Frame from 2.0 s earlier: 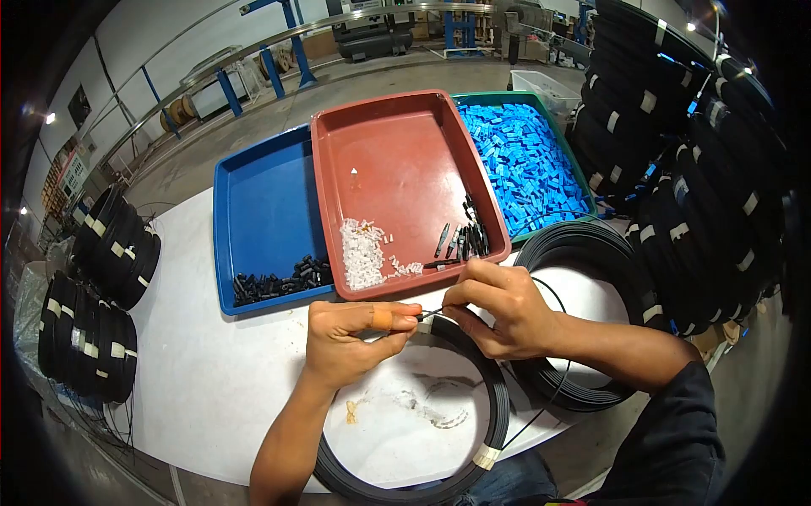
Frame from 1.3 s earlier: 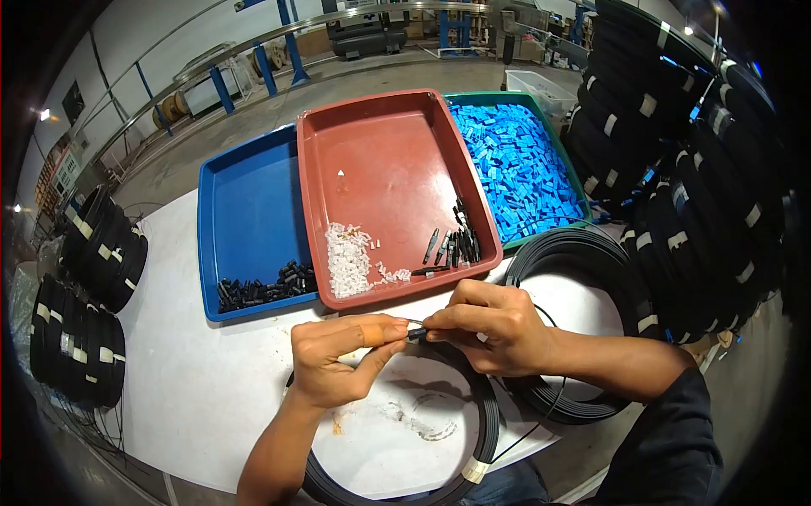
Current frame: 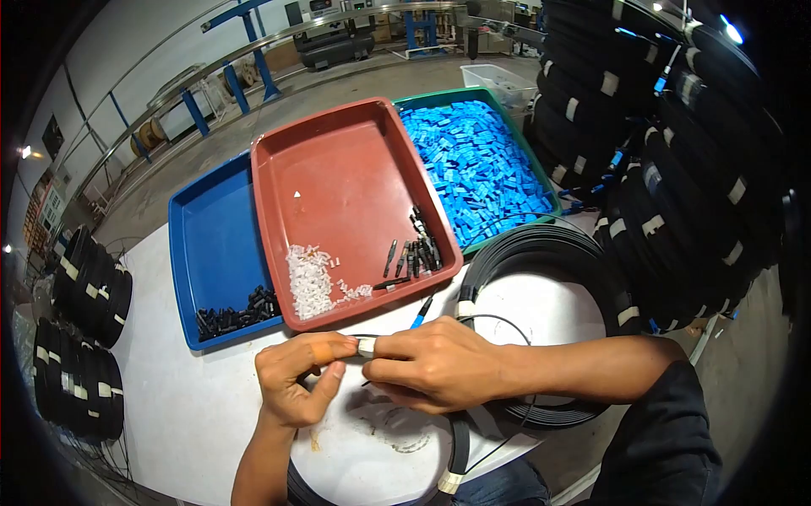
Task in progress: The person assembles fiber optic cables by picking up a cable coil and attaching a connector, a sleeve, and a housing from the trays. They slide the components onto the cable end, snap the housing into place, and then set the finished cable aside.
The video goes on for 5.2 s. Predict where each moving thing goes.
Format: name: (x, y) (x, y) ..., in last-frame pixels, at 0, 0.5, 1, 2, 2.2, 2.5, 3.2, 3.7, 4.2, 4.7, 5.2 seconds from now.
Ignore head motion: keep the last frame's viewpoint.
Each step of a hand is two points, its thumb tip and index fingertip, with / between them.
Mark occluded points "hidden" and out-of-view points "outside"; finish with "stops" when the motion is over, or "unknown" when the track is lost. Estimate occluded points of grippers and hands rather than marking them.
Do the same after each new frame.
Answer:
black fiber optic cable coil: (370, 430) (374, 421) (369, 388) (356, 453) stops
black fiber connector body: hidden hidden hidden (361, 322) (360, 338) (358, 348) (356, 362) (349, 351) (347, 355) (347, 360) (351, 367)
left hand: (337, 364)/(345, 348) (385, 304)/(403, 286) (419, 247)/(423, 233) (359, 343)/(348, 328) (367, 346)/(354, 319) (356, 358)/(353, 333) (367, 367)/(349, 356) (354, 355)/(350, 333) (361, 361)/(349, 341) (362, 362)/(333, 346) (374, 372)/(341, 353)
right hand: (386, 387)/(378, 374) (395, 392)/(388, 375) (400, 399)/(388, 380) (386, 343)/(378, 333) (386, 342)/(380, 329) (386, 349)/(385, 337) (389, 361)/(383, 350) (395, 343)/(385, 338) (397, 350)/(387, 343) (397, 349)/(385, 338) (392, 360)/(380, 354)

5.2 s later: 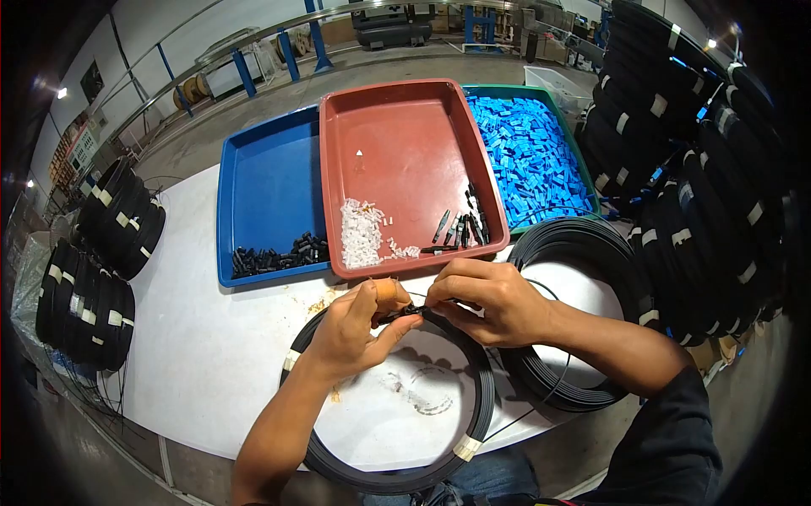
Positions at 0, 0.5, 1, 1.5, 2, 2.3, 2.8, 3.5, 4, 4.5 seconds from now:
black fiber connector body: (400, 312) (403, 315) (404, 314) (413, 315) (415, 318) (411, 312) (411, 318) (416, 313) stops
left hand: (420, 322)/(396, 296) (421, 326)/(392, 304) (423, 322)/(407, 301) (418, 320)/(417, 311) (417, 321)/(416, 314) (415, 316)/(411, 307) (425, 320)/(419, 302) (416, 319)/(416, 311) stops

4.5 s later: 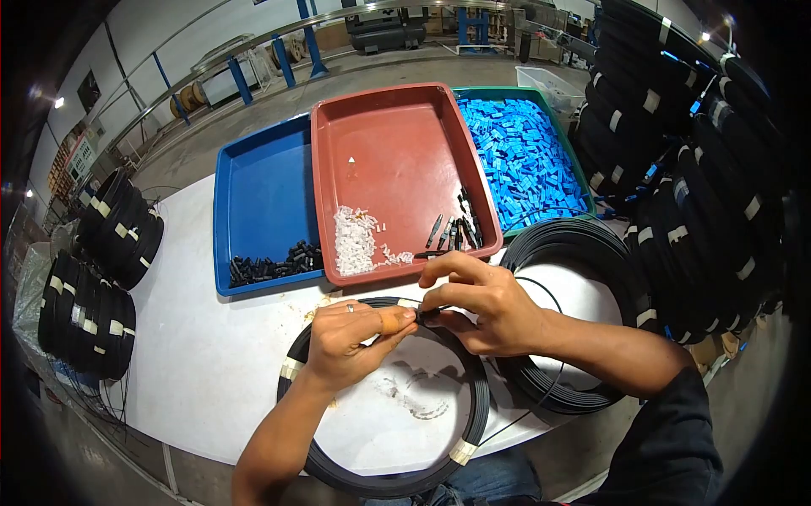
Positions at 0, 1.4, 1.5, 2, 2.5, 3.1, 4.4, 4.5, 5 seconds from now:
left hand: (410, 325)/(406, 320) (410, 331)/(407, 327) (407, 326)/(404, 322) (408, 329)/(407, 325) (411, 333)/(410, 332) (410, 331)/(410, 327) (399, 321)/(393, 302) (397, 321)/(392, 301) (385, 302)/(381, 286)
right hand: (434, 322)/(428, 302) (434, 326)/(428, 306) (430, 321)/(428, 304) (431, 323)/(429, 306) (434, 330)/(430, 311) (431, 323)/(423, 302) (435, 319)/(409, 307) (432, 321)/(410, 308) (438, 323)/(422, 313)

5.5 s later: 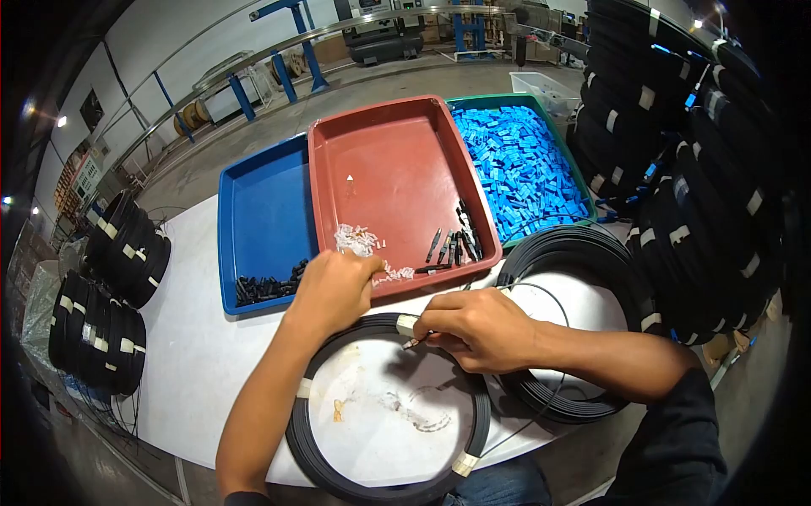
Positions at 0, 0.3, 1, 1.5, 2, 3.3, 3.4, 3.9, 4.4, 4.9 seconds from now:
black fiber optic cable coil: (388, 410) (380, 393) (366, 371) (369, 396) (386, 419) stops
black connector boot sleeve: hidden hidden hidden hidden (437, 311) (428, 320) stops
black fiber connector body: (413, 343) (412, 345) (413, 348) (412, 328) (410, 317) (407, 325) (406, 325) (408, 329) (408, 327) (408, 337)
small translucent white sleeve: hidden hidden hidden (386, 266) (377, 315) (389, 328) (390, 328) (393, 332) (396, 331) (394, 346)
left hand: (367, 278)/(374, 272) (357, 268)/(363, 262) (355, 256)/(361, 245) (383, 282)/(373, 259) (388, 329)/(371, 308) (403, 346)/(382, 321) (403, 346)/(382, 321) (403, 349)/(383, 324) (405, 354)/(396, 314) (406, 369)/(401, 317)
right hand: (435, 345)/(425, 337) (439, 345)/(423, 336) (450, 346)/(421, 335) (435, 329)/(423, 319) (430, 322)/(427, 306) (431, 327)/(426, 313) (432, 326)/(428, 314) (435, 324)/(431, 318) (435, 322)/(426, 316) (431, 332)/(430, 318)

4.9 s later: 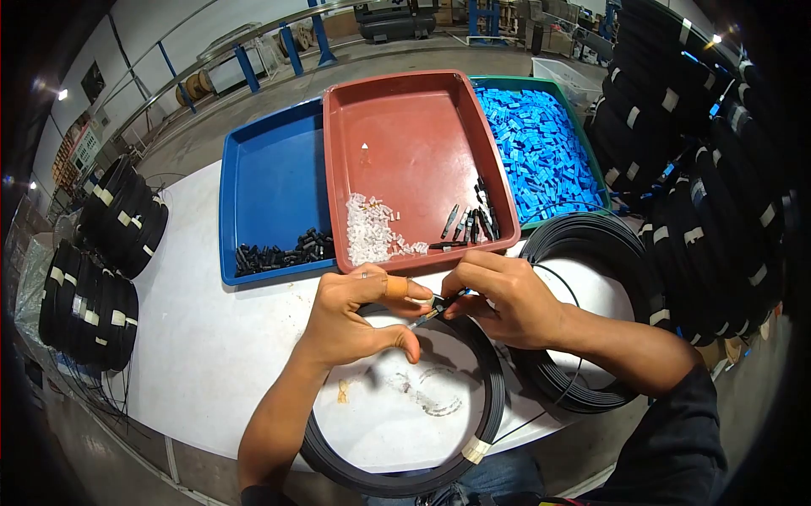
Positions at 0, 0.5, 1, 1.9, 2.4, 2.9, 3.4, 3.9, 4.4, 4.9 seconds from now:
black fiber optic cable coil: (402, 398) (400, 400) (399, 401) (407, 395) (425, 396) (426, 384) (441, 351) (457, 330) (455, 331) (435, 370)
black fiber connector body: (430, 315) (434, 324) (433, 321) (425, 345) (431, 352) (433, 357) hidden hidden hidden (435, 346)
small translucent white sleeve: (414, 324) (422, 333) (418, 342) (411, 355) hidden hidden hidden hidden hidden hidden
left hand: (426, 349)/(424, 293) (432, 359)/(436, 299) (432, 355)/(433, 306) (420, 398)/(417, 327) (408, 305)/(400, 292) (468, 269)/(470, 254) (532, 200)/(552, 195) (559, 162)/(573, 148) (539, 133)/(548, 126) (502, 154)/(490, 151)
right hand: (453, 311)/(455, 295) (459, 321)/(455, 304) (457, 315)/(456, 302) (461, 342)/(440, 320) (455, 350)/(444, 329) (460, 353)/(438, 333) (450, 346)/(445, 333) (449, 345)/(445, 340) (453, 347)/(447, 339) (468, 351)/(445, 322)

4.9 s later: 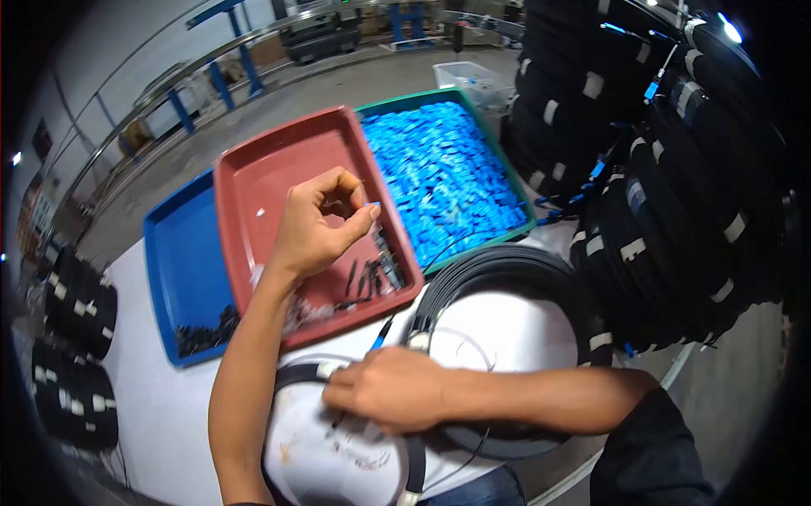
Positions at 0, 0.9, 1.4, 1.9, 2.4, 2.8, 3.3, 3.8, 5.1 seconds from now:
black fiber optic cable coil: (342, 440) (314, 469) stops
black connector boot sleeve: hidden (333, 385) hidden hidden hidden hidden hidden (335, 390) (333, 366)
black fiber connector body: (338, 419) (311, 389) (308, 395) (310, 404) (309, 403) (308, 402) (307, 401) (316, 398) (311, 371)
small translucent white sleeve: hidden (297, 391) (296, 395) hidden hidden hidden hidden (303, 402) (296, 374)
blue connector housing: (375, 206) (264, 364) (281, 396) (284, 406) (284, 403) (284, 401) (283, 400) (249, 371) (275, 383)
left hand: (373, 212)/(360, 212) (259, 369)/(260, 360) (307, 404)/(293, 389) (314, 413)/(295, 403) (312, 411)/(294, 401) (313, 411)/(295, 399) (313, 411)/(294, 395) (253, 375)/(244, 351) (286, 389)/(261, 363)
right hand: (374, 417)/(343, 396) (337, 393)/(325, 385) (341, 401)/(319, 392) (341, 414)/(314, 407) (339, 412)/(311, 405) (338, 413)/(308, 406) (340, 414)/(309, 405) (338, 402)/(324, 387) (340, 374)/(328, 362)

